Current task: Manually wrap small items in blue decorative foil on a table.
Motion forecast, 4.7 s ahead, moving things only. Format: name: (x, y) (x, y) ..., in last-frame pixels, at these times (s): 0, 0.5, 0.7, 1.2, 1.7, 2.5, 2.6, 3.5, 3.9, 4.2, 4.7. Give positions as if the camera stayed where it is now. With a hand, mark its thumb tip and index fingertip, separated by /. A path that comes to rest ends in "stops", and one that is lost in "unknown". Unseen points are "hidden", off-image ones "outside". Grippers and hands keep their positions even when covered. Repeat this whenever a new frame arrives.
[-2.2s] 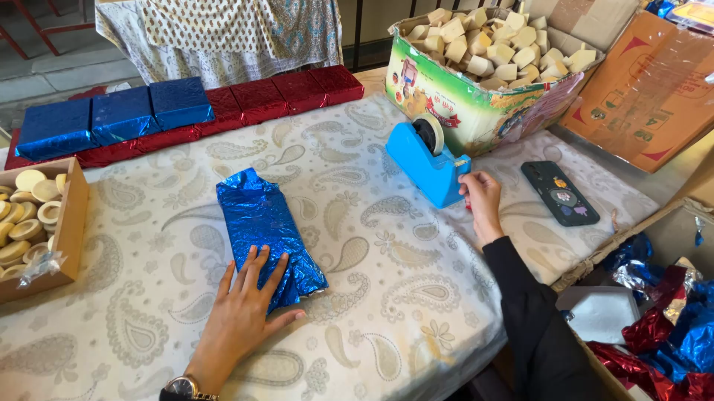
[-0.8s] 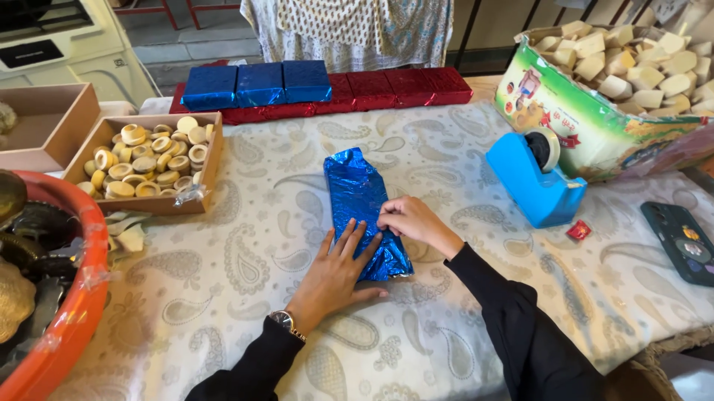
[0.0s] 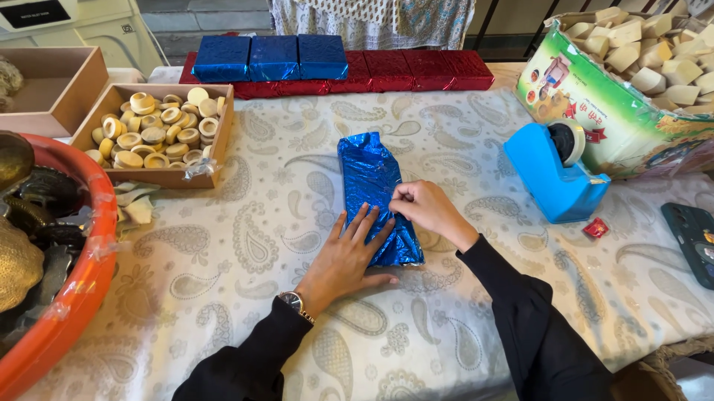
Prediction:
left hand: (397, 282)/(391, 219) (396, 283)/(391, 222) (397, 282)/(391, 221) (395, 282)/(390, 219) (394, 281)/(389, 219) (396, 280)/(391, 218) (396, 280)/(390, 218) (396, 283)/(396, 219) (334, 210)/(336, 201) (339, 226)/(343, 211) (344, 230)/(342, 213)
right hand: (391, 206)/(397, 212) (393, 212)/(405, 213) (397, 212)/(413, 212) (405, 207)/(399, 202) (410, 207)/(396, 205) (411, 187)/(392, 175) (410, 193)/(388, 180) (423, 181)/(415, 171) (419, 215)/(412, 209) (418, 225)/(412, 215) (415, 231)/(413, 217)

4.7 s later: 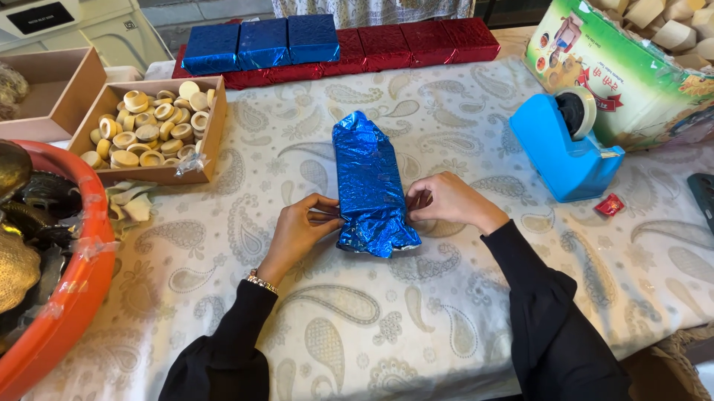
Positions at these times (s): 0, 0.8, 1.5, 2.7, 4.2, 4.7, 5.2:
left hand: (339, 222)/(337, 205) (342, 210)/(332, 189) (362, 214)/(335, 172) (361, 170)/(365, 120) (356, 128)/(345, 132) (352, 123)/(340, 133) (343, 122)/(334, 133)
right hand: (413, 221)/(411, 206) (398, 186)/(402, 186) (399, 193)/(404, 150) (415, 137)/(393, 123) (363, 146)/(371, 136) (367, 147)/(374, 141) (364, 148)/(366, 147)

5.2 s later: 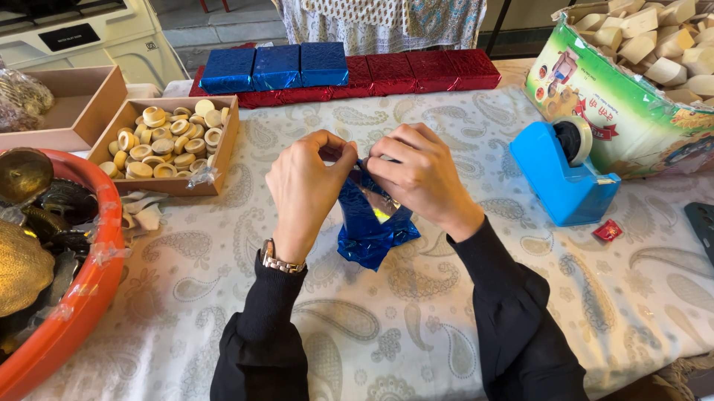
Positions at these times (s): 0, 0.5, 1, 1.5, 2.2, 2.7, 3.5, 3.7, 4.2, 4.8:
left hand: (351, 144)/(343, 154) (354, 145)/(336, 144) (357, 160)/(349, 160) (356, 160)/(345, 157) (314, 127)/(317, 134) (281, 122)/(279, 128) (87, 233)/(71, 212) (86, 233)/(67, 209) (97, 212)/(39, 170) (361, 152)/(356, 122)
right hand: (370, 169)/(373, 168) (372, 174)/(372, 171) (374, 173)/(375, 167) (372, 174)/(374, 171) (367, 175)/(368, 171) (374, 152)/(381, 151) (371, 144)/(376, 142) (372, 143)/(375, 141) (374, 143)/(379, 140) (373, 170)/(374, 144)

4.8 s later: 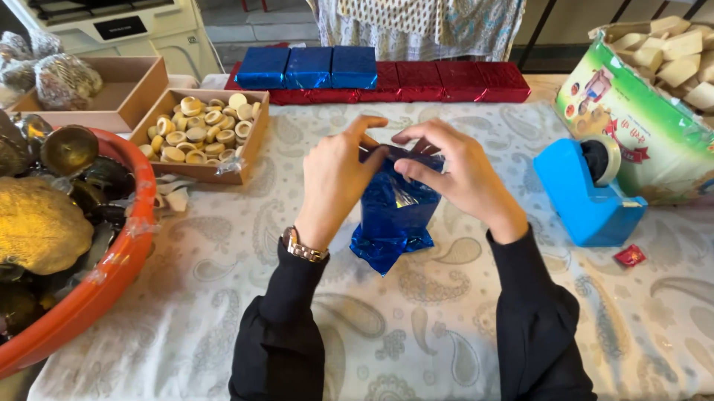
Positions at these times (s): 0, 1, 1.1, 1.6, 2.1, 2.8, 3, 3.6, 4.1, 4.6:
left hand: (386, 150)/(384, 121) (376, 196)/(393, 163) (376, 191)/(389, 161) (390, 182)/(380, 172) (392, 176)/(382, 166) (388, 165)/(379, 158) (379, 147)/(374, 136) (353, 196)/(355, 187) (351, 193)/(352, 183) (376, 161)/(375, 141)
right hand: (397, 168)/(400, 143) (422, 185)/(436, 166) (422, 186)/(428, 165) (430, 185)/(446, 168) (435, 165)/(458, 157) (418, 213)/(433, 189) (420, 209)/(430, 185) (429, 208)/(444, 151) (426, 210)/(439, 168) (425, 215)/(433, 161)

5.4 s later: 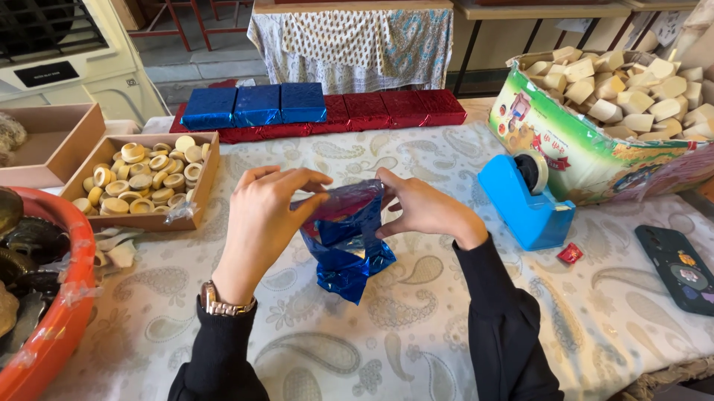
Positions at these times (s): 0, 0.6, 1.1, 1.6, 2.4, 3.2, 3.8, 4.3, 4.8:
box partly wrapped in blue foil: (349, 236) (344, 228) (349, 225) (349, 222) (345, 226) (348, 233) (344, 234) (344, 226) (346, 220)
left hand: (324, 198)/(324, 181) (295, 161)/(288, 158) (310, 216)/(312, 213) (324, 225)/(324, 201) (315, 188)/(302, 151) (362, 208)/(339, 203) (334, 176)/(326, 175) (308, 219)/(311, 212) (338, 206)/(329, 191)
right hand: (375, 238)/(383, 193) (373, 226)/(378, 187) (376, 223)/(372, 186) (374, 220)/(380, 179) (372, 221)/(373, 178) (371, 222)/(361, 187) (366, 224)/(367, 190) (374, 222)/(369, 190) (376, 210)/(376, 183)

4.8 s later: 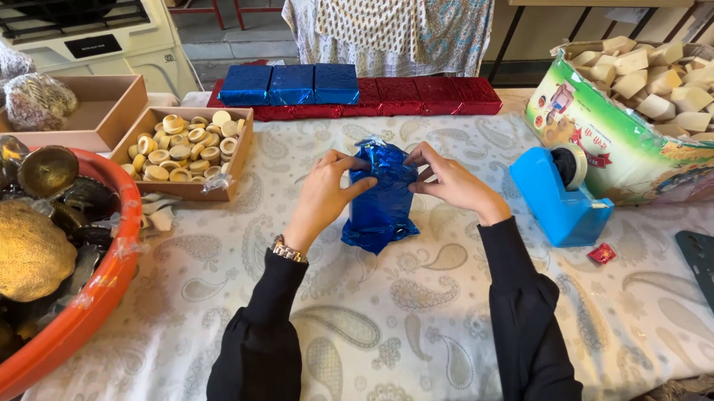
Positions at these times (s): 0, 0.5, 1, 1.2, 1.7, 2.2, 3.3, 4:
left hand: (373, 182)/(365, 167) (386, 187)/(376, 165) (353, 263)/(339, 265) (353, 261)/(341, 259) (344, 263)/(343, 259) (340, 270)/(346, 262) (370, 192)/(365, 168) (364, 166)/(353, 129)
right hand: (409, 190)/(411, 163) (406, 192)/(411, 168) (405, 193)/(404, 165) (403, 192)/(402, 166) (406, 197)/(402, 171) (405, 198)/(402, 172) (399, 195)/(402, 170) (401, 174)/(398, 156)

